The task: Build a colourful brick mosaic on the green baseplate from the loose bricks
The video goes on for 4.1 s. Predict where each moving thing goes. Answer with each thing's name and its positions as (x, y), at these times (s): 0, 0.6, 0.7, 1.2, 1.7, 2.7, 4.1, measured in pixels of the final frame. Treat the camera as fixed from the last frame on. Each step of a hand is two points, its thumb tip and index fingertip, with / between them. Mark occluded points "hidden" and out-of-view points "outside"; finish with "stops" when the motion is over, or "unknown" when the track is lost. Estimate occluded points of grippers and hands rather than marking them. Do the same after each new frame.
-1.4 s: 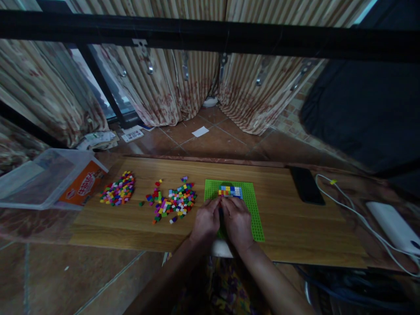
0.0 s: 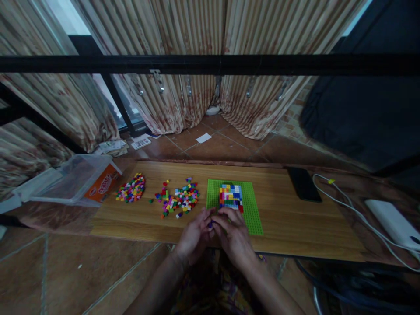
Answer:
small purple brick: (211, 225) hidden hidden hidden hidden (222, 193) hidden
left hand: (206, 208)/(218, 211) (210, 222)/(210, 225) (208, 218)/(208, 221) (199, 197)/(202, 196) (210, 196)/(214, 193) (221, 195)/(221, 194) (216, 190)/(218, 193)
right hand: (216, 223)/(210, 221) (209, 223)/(206, 224) (207, 221)/(202, 218) (215, 229)/(208, 228) (245, 219)/(239, 215) (239, 193)/(240, 187) (251, 191)/(245, 186)

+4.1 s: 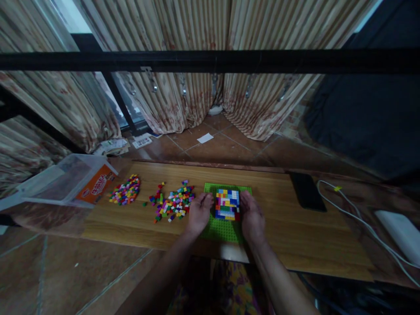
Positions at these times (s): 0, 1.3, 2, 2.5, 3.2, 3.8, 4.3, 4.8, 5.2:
left hand: (212, 196)/(214, 198) (179, 228)/(181, 221) (180, 220)/(182, 221) (208, 207)/(211, 205) (213, 202)/(216, 202) (213, 202)/(216, 202) (204, 208)/(206, 208) (176, 221)/(181, 220) (182, 217)/(186, 216)
right hand: (249, 198)/(243, 192) (257, 214)/(255, 207) (257, 213)/(255, 208) (257, 212)/(253, 207) (254, 212)/(250, 208) stops

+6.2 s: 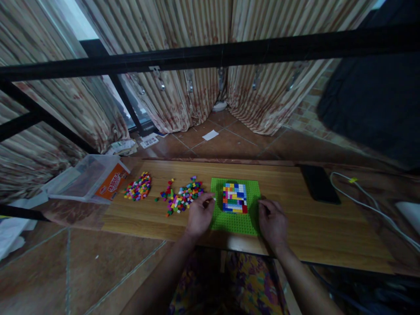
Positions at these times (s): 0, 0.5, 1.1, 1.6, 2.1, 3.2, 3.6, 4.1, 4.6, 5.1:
small white brick: (214, 199) (222, 198) (224, 197) (225, 196) (226, 195) hidden hidden hidden hidden hidden
small pale brick: hidden hidden hidden hidden hidden hidden hidden (206, 204) (231, 195) (230, 195)
left hand: (214, 200)/(216, 196) (221, 199)/(225, 197) (223, 198)/(225, 197) (224, 194)/(225, 196) (226, 195)/(226, 196) (190, 223)/(193, 224) (187, 224)/(191, 223) stops
right hand: (262, 205)/(257, 203) (262, 205)/(257, 203) (262, 205)/(257, 203) (262, 205)/(257, 202) (262, 205)/(257, 203) (234, 208)/(229, 204) (201, 202)/(198, 199) (208, 207)/(205, 206) (234, 195)/(233, 195) (231, 195)/(230, 194)

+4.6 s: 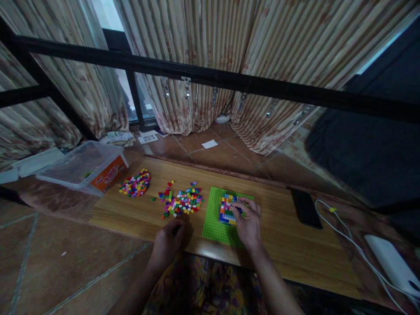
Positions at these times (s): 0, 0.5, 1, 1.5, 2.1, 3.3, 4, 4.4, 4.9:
left hand: (183, 227)/(185, 225) (183, 227)/(185, 225) (183, 227)/(185, 225) (183, 227)/(185, 225) (183, 228)/(186, 226) (184, 219)/(187, 217) stops
right hand: (233, 207)/(231, 206) (229, 206)/(228, 205) (230, 209)/(227, 206) (231, 214)/(225, 206) (232, 214)/(225, 205) (194, 213)/(191, 210) (191, 212)/(190, 213) (197, 213)/(193, 213) (192, 211)/(189, 209)

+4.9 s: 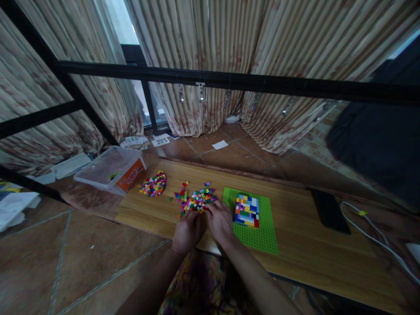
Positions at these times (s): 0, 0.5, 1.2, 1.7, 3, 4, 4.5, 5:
small red brick: (206, 209) (207, 210) (242, 209) (243, 206) (244, 206) hidden hidden hidden
left hand: (200, 218)/(203, 216) (200, 218)/(203, 217) (200, 218)/(202, 215) (200, 218)/(202, 215) (200, 218)/(202, 215) (190, 219)/(195, 217) (192, 219)/(198, 216) (195, 219)/(198, 216)
right hand: (207, 210)/(204, 208) (208, 211)/(206, 210) (243, 210)/(240, 210) (244, 205)/(242, 206) (247, 213)/(242, 207) (203, 216)/(199, 212) (206, 217)/(204, 215) (219, 219)/(216, 218)

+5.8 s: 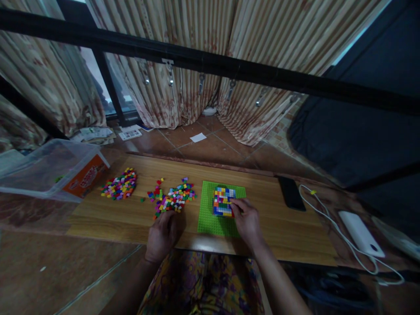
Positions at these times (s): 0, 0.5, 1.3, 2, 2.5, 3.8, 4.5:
small dark brick: (230, 202) (238, 204) (235, 205) (233, 205) hidden hidden hidden
right hand: (233, 203)/(228, 201) (241, 205)/(239, 206) (235, 203)/(234, 205) (234, 203)/(233, 204) (212, 217)/(208, 216) (210, 223)/(204, 222) (236, 205)/(231, 198)

